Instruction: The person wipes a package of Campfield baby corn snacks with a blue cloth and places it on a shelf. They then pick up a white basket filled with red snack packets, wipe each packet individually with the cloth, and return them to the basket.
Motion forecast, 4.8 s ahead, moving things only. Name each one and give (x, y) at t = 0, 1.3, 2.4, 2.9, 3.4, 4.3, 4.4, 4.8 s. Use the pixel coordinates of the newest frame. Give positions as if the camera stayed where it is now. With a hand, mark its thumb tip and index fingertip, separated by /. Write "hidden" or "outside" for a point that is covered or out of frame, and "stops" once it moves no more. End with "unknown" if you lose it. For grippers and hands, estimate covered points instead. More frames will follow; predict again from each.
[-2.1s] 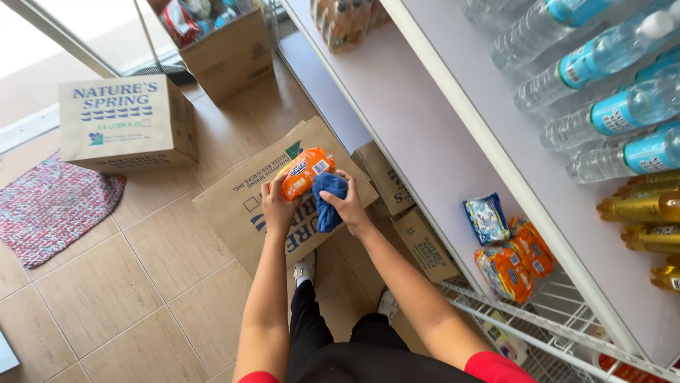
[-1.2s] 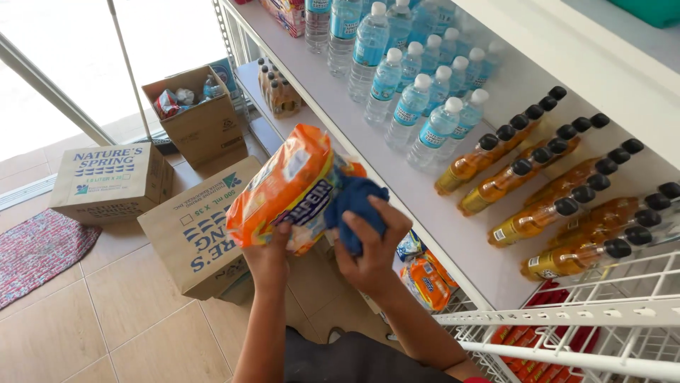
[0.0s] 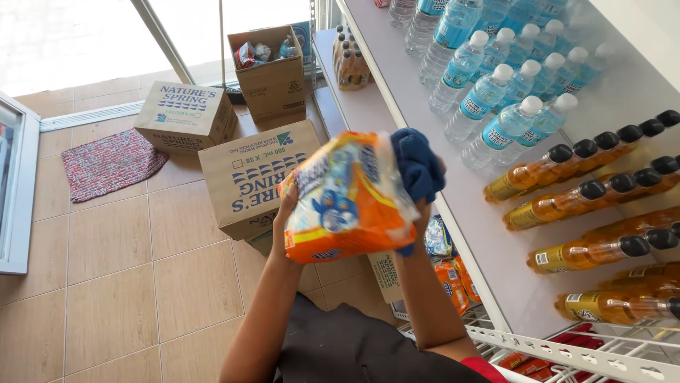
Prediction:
orange Lampein package: (346, 198) (325, 199) (322, 193) (326, 211) (328, 151) (315, 159) (309, 179) (323, 198)
blue cloth: (418, 170) (363, 207) (386, 176) (349, 181) (335, 222) (328, 183) (348, 164) (378, 151)
left hand: (291, 187)/(314, 185) (327, 220)/(299, 182) (325, 214)/(282, 175) (332, 227)/(308, 195) (282, 191)/(298, 173) (315, 206)/(272, 183) (317, 206)/(271, 184) (295, 202)/(281, 190)
right hand: (391, 182)/(383, 164) (351, 238)/(364, 214) (376, 184)/(398, 157) (346, 188)/(342, 169) (313, 255)/(322, 250) (316, 206)/(320, 190) (345, 180)/(352, 162) (366, 154)/(362, 139)

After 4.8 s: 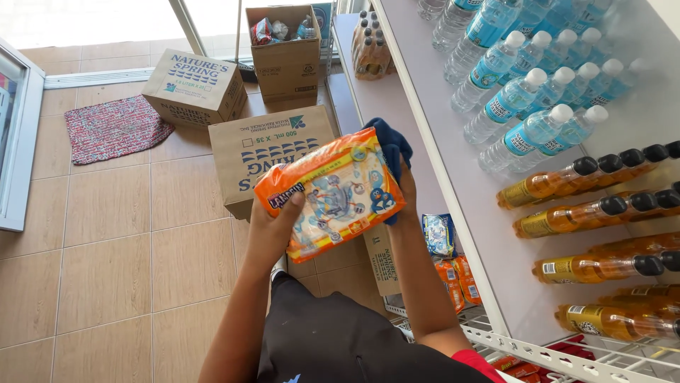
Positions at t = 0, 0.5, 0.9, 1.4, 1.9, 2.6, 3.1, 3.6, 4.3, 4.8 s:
orange Lampein package: (331, 195) (345, 186) (324, 194) (320, 197) (324, 187) (311, 182) (321, 232) (322, 197) (341, 211) (319, 185)
blue cloth: (391, 151) (362, 237) (367, 181) (388, 169) (396, 185) (381, 188) (342, 191) (384, 170) (380, 185) (338, 230)
left hand: (303, 196)/(288, 182) (306, 195)/(304, 185) (326, 215)/(310, 162) (307, 211)/(294, 196) (284, 202)/(293, 181) (319, 208)/(283, 173) (330, 235)/(312, 197) (276, 198)/(281, 185) (293, 209)/(311, 206) (301, 213)/(301, 206)
right hand: (379, 153)/(375, 137) (364, 182)/(364, 161) (360, 191)/(375, 165) (379, 171)/(391, 154) (395, 193)/(412, 186) (372, 209)/(399, 188) (341, 195)/(340, 179) (382, 182)/(379, 166) (375, 197)/(368, 178) (370, 202)/(349, 199)

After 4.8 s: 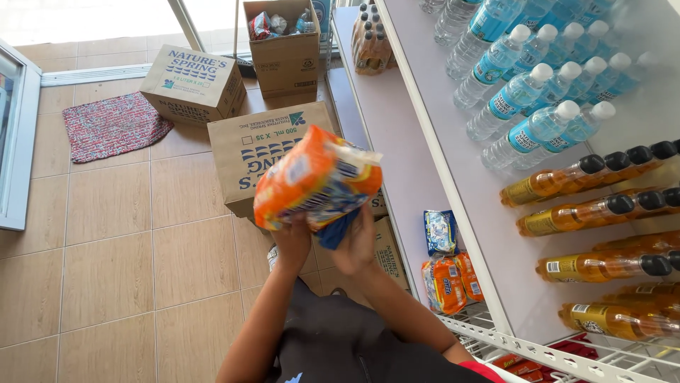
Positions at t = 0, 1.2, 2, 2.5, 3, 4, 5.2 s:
orange Lampein package: (318, 181) (345, 122) (424, 203) (423, 221) (458, 213) (406, 181) (406, 181)
blue cloth: (338, 227) (389, 227) (432, 307) (447, 312) (437, 295) (415, 268) (446, 352)
blue and white package: (440, 231) (440, 231) (425, 272) (420, 263) hidden hidden hidden
left hand: (299, 210)/(300, 203) (321, 188)/(303, 143) (373, 250)/(381, 216) (379, 262)/(384, 229) (404, 258)/(417, 238) (421, 244)/(429, 223) (426, 331)/(428, 327)
right hand: (370, 198)/(348, 195) (389, 227)/(391, 213) (435, 301)/(438, 301) (437, 294)/(444, 289) (431, 299)/(443, 290) (415, 264)/(440, 253) (455, 342)/(460, 341)

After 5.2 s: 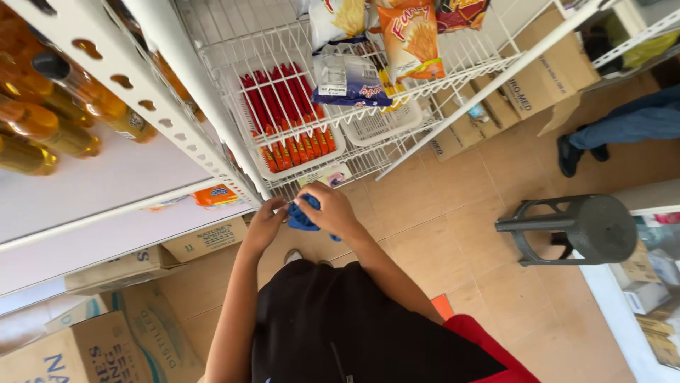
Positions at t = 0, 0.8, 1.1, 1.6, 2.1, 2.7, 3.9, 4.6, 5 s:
blue cloth: (305, 214) (352, 189) (362, 198) (344, 274) (315, 347) (262, 340) (184, 318) (123, 220) (116, 241)
white basket of snack packets: (285, 117) (288, 110) (291, 146) (254, 236) (224, 313) (146, 363) (90, 328) (97, 329) (97, 329)
left hand: (286, 210)/(284, 199) (283, 159)/(285, 165) (282, 189)/(280, 192) (230, 305)/(227, 300) (192, 382)/(186, 376) outside (132, 376)/outside (93, 301)/(66, 310) (96, 296)/(87, 300)
right hand: (299, 202)/(298, 196) (342, 179)/(339, 151) (351, 179)/(349, 168) (312, 278)/(315, 263) (282, 351)/(287, 332) (225, 355)/(231, 334) (152, 331)/(162, 316) (140, 263)/(124, 259) (115, 251)/(106, 242)

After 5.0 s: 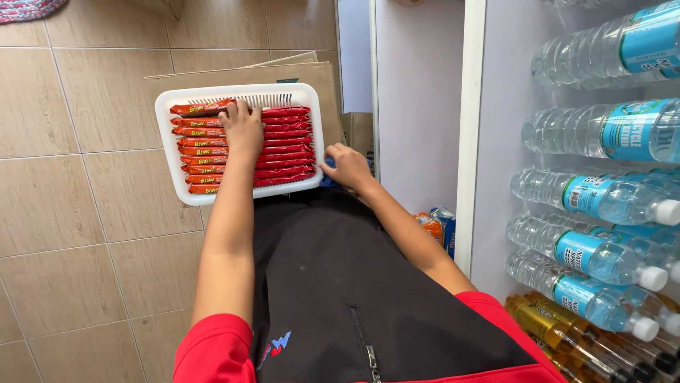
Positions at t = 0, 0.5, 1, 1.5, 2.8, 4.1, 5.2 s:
blue cloth: (330, 168) (342, 142) (294, 175) (370, 81) (297, 238) (272, 206) (352, 152)
red cracker packet: (276, 111) (300, 91) (292, 60) (327, 137) (104, 138) (223, 247) (285, 105)
left hand: (260, 121)/(256, 113) (294, 120)/(285, 117) (250, 170)/(262, 89) (321, 227)/(321, 150) (137, 211)/outside (234, 255)/(179, 129) (290, 103)/(294, 98)
right hand: (321, 167)/(329, 159) (339, 132)/(350, 112) (274, 205)/(294, 170) (374, 55)/(387, 32) (298, 273)/(308, 237) (281, 260)/(289, 180) (347, 154)/(355, 129)

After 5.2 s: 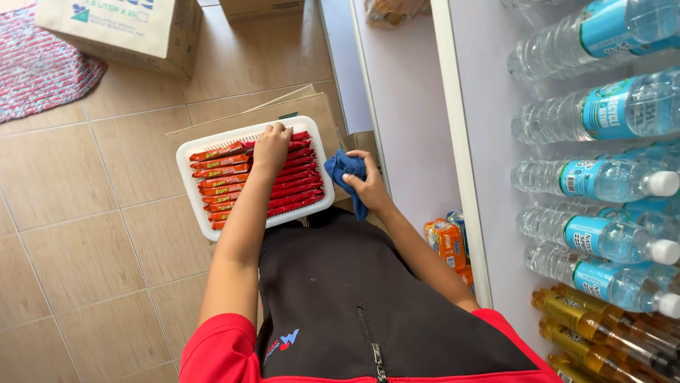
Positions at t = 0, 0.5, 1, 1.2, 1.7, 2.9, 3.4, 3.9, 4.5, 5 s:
blue cloth: (346, 173) (327, 180) (329, 178) (322, 174) (331, 155) (315, 130) (323, 149) (266, 247) (323, 143) (292, 186)
red cracker packet: (280, 139) (279, 140) (275, 144) (256, 143) stops
red cracker packet: (290, 147) (290, 147) (290, 147) (290, 147) (282, 144) (301, 245) (274, 283) outside (282, 334) outside
left hand: (286, 137)/(289, 132) (288, 136)/(287, 139) (284, 151)/(286, 146) (284, 151)/(285, 142) (280, 150)/(274, 147) (317, 190)/(295, 123) (290, 198)/(259, 132) (186, 242)/(84, 160) (325, 240)/(289, 155) (310, 262)/(237, 159)
right hand: (341, 176)/(346, 153) (325, 188)/(323, 166) (327, 185)/(325, 163) (320, 181)/(319, 159) (328, 164)/(328, 141) (299, 146)/(303, 128) (362, 152)/(327, 86) (274, 305)/(271, 258) (313, 172)/(333, 127) (311, 233)/(312, 144)

